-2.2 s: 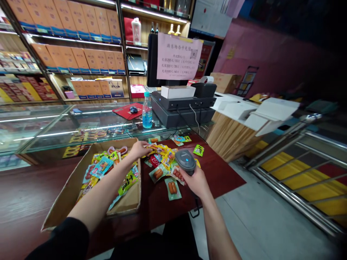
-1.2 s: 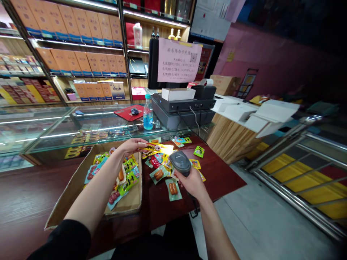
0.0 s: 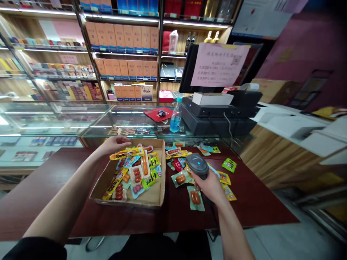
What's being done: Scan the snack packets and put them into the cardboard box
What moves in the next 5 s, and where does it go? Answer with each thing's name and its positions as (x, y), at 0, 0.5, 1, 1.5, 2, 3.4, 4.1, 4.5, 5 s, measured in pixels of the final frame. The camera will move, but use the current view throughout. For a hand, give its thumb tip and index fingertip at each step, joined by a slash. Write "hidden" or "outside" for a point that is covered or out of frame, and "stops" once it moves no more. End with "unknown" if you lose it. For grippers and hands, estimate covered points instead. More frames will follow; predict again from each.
gray barcode scanner: (197, 166) (229, 179) (229, 182) (205, 175) (202, 175) (200, 170) (236, 187) (244, 193) (220, 181)
yellow snack packet with clear window: hidden (197, 163) (200, 163) (185, 155) (183, 156) (142, 158) stops
blue sausage snack packet: hidden hidden hidden hidden hidden hidden (211, 171) (214, 174) (196, 159)
left hand: (131, 146)/(130, 143) (192, 163)/(190, 159) (196, 169)/(194, 160) (186, 156)/(181, 152) (184, 159)/(178, 152) (165, 153)/(160, 150) (203, 170)/(203, 166) (212, 180)/(213, 174) (199, 159)/(193, 154)
right hand: (192, 172)/(195, 175) (220, 184)/(223, 188) (222, 188)/(224, 191) (201, 183)/(200, 176) (198, 182)/(198, 177) (196, 177)/(197, 175) (229, 192)/(231, 195) (236, 197)/(238, 201) (215, 188)/(214, 187)

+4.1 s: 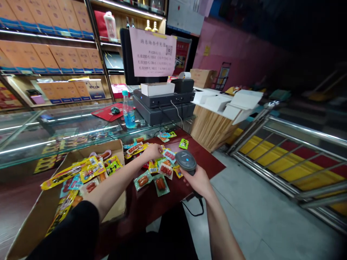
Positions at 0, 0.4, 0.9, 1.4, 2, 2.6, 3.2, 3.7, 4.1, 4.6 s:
gray barcode scanner: (186, 162) (191, 164) (174, 162) (160, 164) (161, 163) (149, 163) (172, 162) (189, 165) (189, 166) (186, 165)
blue sausage snack packet: (169, 155) (172, 156) (152, 150) (141, 151) (141, 152) (93, 156) (97, 168) (101, 177) stops
left hand: (163, 156)/(163, 153) (171, 163)/(172, 157) (155, 149)/(150, 146) (141, 149)/(136, 146) (141, 149)/(137, 147) (94, 151)/(93, 150) (149, 150)/(146, 147) (168, 163)/(167, 157) (169, 168)/(166, 163) (162, 161)/(158, 156)
right hand: (181, 169)/(184, 170) (186, 170)/(189, 172) (170, 171)/(171, 169) (157, 173)/(158, 166) (158, 172)/(158, 167) (146, 172)/(148, 169) (168, 171)/(170, 171) (184, 172)/(187, 173) (185, 172)/(187, 173) (182, 172)/(184, 171)

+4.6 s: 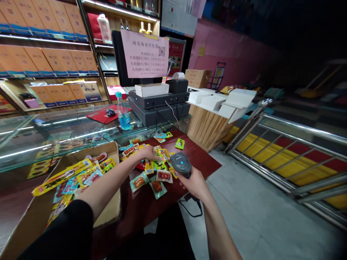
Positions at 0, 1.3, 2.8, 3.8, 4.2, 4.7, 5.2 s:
gray barcode scanner: (181, 165) (133, 168) (181, 167) (165, 163) (133, 166) stops
green snack packet: (160, 155) (116, 156) (73, 183) stops
yellow sausage snack packet: hidden hidden (164, 155) (142, 148) (119, 152) (122, 153) (116, 151)
left hand: (158, 161)/(154, 157) (117, 155)/(111, 155) (166, 167)/(165, 163) (143, 154)/(141, 150) (113, 155)/(108, 155) (114, 157)/(112, 155) (109, 155)/(106, 154)
right hand: (177, 172)/(179, 171) (130, 179)/(131, 172) (176, 174)/(180, 175) (161, 172)/(162, 168) (131, 176)/(133, 172) stops

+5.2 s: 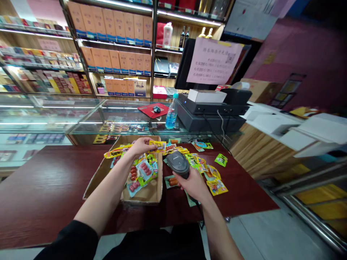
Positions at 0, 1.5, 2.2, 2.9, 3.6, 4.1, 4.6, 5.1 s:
gray barcode scanner: (178, 164) (236, 188) (207, 174) (186, 168) (188, 168) (189, 166) (179, 162) (213, 168)
yellow sausage snack packet: (157, 145) (131, 154) stops
green snack packet: hidden (192, 159) (181, 147) (173, 148) (174, 148) (168, 145) (132, 156) (153, 156)
left hand: (160, 147)/(156, 146) (193, 159)/(195, 159) (184, 151)/(180, 151) (169, 146)/(168, 145) (169, 147)/(168, 145) (164, 143)/(163, 142) (132, 144)/(132, 142) (186, 157)/(187, 156)
right hand: (175, 173)/(176, 170) (229, 192)/(231, 195) (204, 182)/(203, 178) (183, 176)/(183, 171) (184, 176)/(184, 170) (185, 174)/(186, 173) (175, 171)/(176, 169) (207, 174)/(209, 176)

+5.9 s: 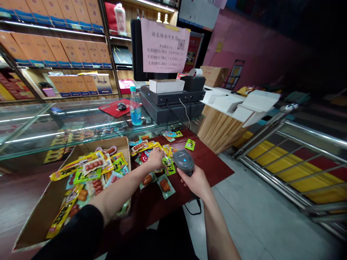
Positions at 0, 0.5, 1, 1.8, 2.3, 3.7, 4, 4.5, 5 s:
gray barcode scanner: (184, 162) (173, 159) (140, 159) (139, 160) (147, 159) (179, 160) (152, 158) (148, 158) (149, 158)
green snack packet: (169, 165) (152, 146) (121, 144) (114, 146) (92, 174) hidden hidden hidden hidden
yellow snack packet: hidden hidden hidden hidden hidden (160, 145) (137, 144) (133, 145) (133, 146)
left hand: (166, 169)/(163, 158) (155, 144)/(151, 141) (121, 145)/(120, 143) (114, 145)/(114, 145) (103, 150)/(105, 148) (162, 143)/(159, 141) (132, 141)/(127, 140) (128, 146)/(125, 145) (129, 146)/(125, 146)
right hand: (179, 169)/(182, 171) (169, 168)/(170, 165) (137, 169)/(137, 162) (136, 170)/(137, 165) (144, 168)/(146, 163) (175, 168)/(176, 167) (148, 167)/(149, 161) (144, 167)/(145, 162) (144, 168)/(145, 162)

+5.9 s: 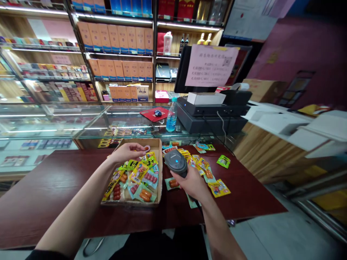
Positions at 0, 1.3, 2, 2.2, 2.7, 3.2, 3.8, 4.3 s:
gray barcode scanner: (176, 162) (232, 182) (179, 161) (178, 162) (179, 162) (175, 161) (203, 166) (236, 182)
yellow snack packet: hidden (201, 166) (167, 148) (166, 149) (166, 149) (147, 156) hidden hidden
left hand: (146, 154)/(145, 152) (201, 177)/(200, 173) (164, 152)/(162, 151) (163, 152)/(162, 152) (164, 152)/(162, 151) (144, 156)/(145, 155) (185, 159)/(183, 157) (206, 167)/(203, 158)
right hand: (173, 171)/(174, 168) (225, 189)/(228, 193) (176, 169)/(175, 165) (175, 171)/(175, 167) (176, 171)/(176, 166) (172, 170)/(172, 166) (199, 174)/(200, 169) (231, 188)/(231, 188)

